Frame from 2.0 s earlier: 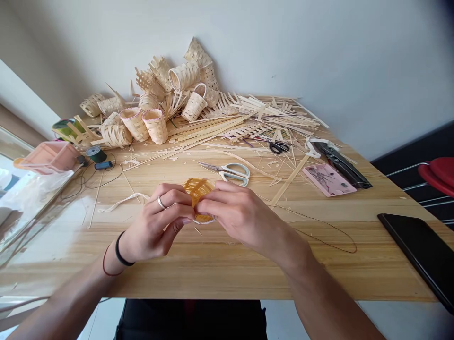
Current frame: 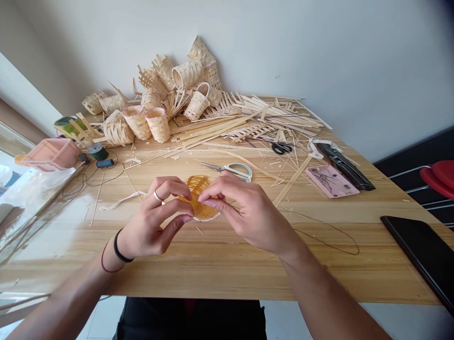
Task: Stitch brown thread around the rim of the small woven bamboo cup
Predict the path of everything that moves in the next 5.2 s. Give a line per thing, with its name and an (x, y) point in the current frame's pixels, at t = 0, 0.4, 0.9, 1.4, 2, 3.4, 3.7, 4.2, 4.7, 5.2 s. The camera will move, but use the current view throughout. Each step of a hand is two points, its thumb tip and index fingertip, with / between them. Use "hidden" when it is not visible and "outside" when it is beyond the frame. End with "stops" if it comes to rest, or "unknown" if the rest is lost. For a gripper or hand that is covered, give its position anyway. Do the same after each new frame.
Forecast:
small yellow woven bamboo cup: (200, 196) (200, 197) (200, 198) (198, 199) (200, 203) (195, 189) (194, 189) (190, 187) (192, 186) (189, 185)
brown thread: (325, 229) (325, 228) (324, 227) (325, 225) (325, 225) (323, 224) (322, 223) (322, 223) (323, 221) (329, 220)
left hand: (188, 213)/(193, 217) (189, 212)/(193, 216) (187, 211)/(193, 218) (185, 212)/(192, 219) (185, 212)/(194, 223) (186, 205)/(190, 206) (188, 203)/(189, 199) (187, 203)/(189, 201) (188, 205)/(194, 199) (183, 203)/(192, 201)
right hand: (207, 198)/(200, 204) (210, 197)/(205, 203) (208, 198)/(211, 202) (204, 199)/(218, 204) (205, 202)/(223, 206) (203, 203)/(192, 204) (202, 205)/(191, 201) (195, 206)/(192, 212) (197, 207)/(188, 213) (195, 212)/(187, 220)

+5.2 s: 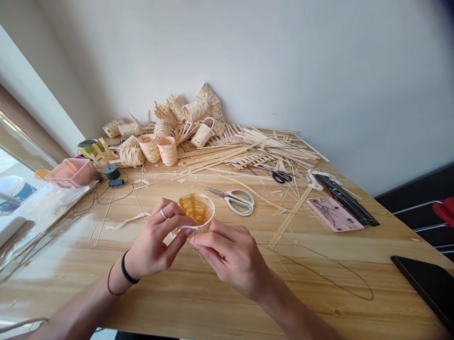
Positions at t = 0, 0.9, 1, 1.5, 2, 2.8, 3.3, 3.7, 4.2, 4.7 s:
small yellow woven bamboo cup: (195, 211) (168, 186) (168, 188) (164, 187) (177, 197) (184, 203) (185, 204) (187, 204) (187, 204) (180, 199)
brown thread: (326, 258) (283, 253) (278, 253) (266, 252) (271, 254) (270, 254) (269, 254) (269, 253) (268, 253) (264, 248)
left hand: (189, 228)/(198, 227) (167, 196)/(173, 195) (166, 198)/(172, 196) (163, 197)/(169, 195) (177, 211)/(183, 208) (183, 219)/(190, 217) (182, 221)/(191, 218) (183, 224)/(193, 220) (184, 224)/(193, 220) (180, 215)/(188, 213)
right hand: (200, 238)/(193, 246) (195, 241)/(188, 249) (196, 238)/(191, 246) (185, 272)/(197, 274) (195, 228)/(195, 234) (197, 228)/(196, 234) (194, 231)/(195, 238) (191, 232)/(193, 237) (192, 233)/(197, 241) (187, 258)/(192, 264)

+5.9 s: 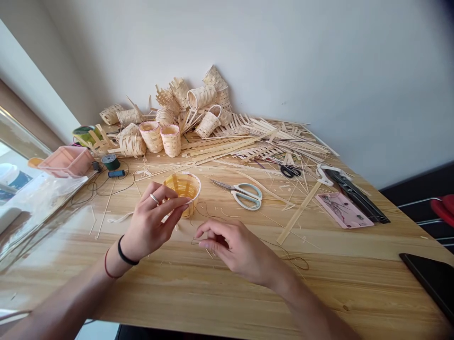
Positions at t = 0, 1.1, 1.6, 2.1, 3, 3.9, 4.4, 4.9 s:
small yellow woven bamboo cup: (182, 192) (196, 200) (197, 200) (193, 199) (181, 191) (189, 196) stops
brown thread: (273, 246) (281, 249) (281, 249) (277, 248) (214, 218) (199, 245) stops
left hand: (183, 205)/(189, 201) (191, 219)/(201, 215) (192, 219)/(200, 220) (191, 215)/(197, 217) (182, 203)/(187, 202) (188, 212)/(194, 212) (189, 214)/(195, 213) (190, 215)/(197, 215)
right hand: (200, 241)/(198, 242) (205, 225)/(203, 231) (206, 227)/(203, 231) (204, 237)/(205, 244) (204, 268)/(197, 269) (208, 227)/(201, 229) (212, 223)/(207, 222) (204, 225)/(201, 223)

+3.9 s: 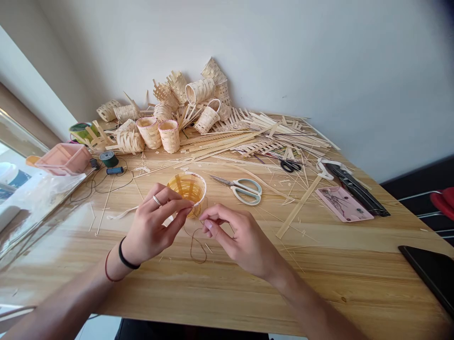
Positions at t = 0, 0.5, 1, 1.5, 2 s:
left hand: (186, 208)/(192, 207) (187, 210)/(194, 209) (189, 211)/(195, 210) (191, 217)/(198, 215) (190, 216)/(198, 216)
right hand: (206, 223)/(199, 225) (211, 219)/(206, 218) (203, 221)/(200, 219) (194, 228)/(188, 228) (197, 229)/(195, 234)

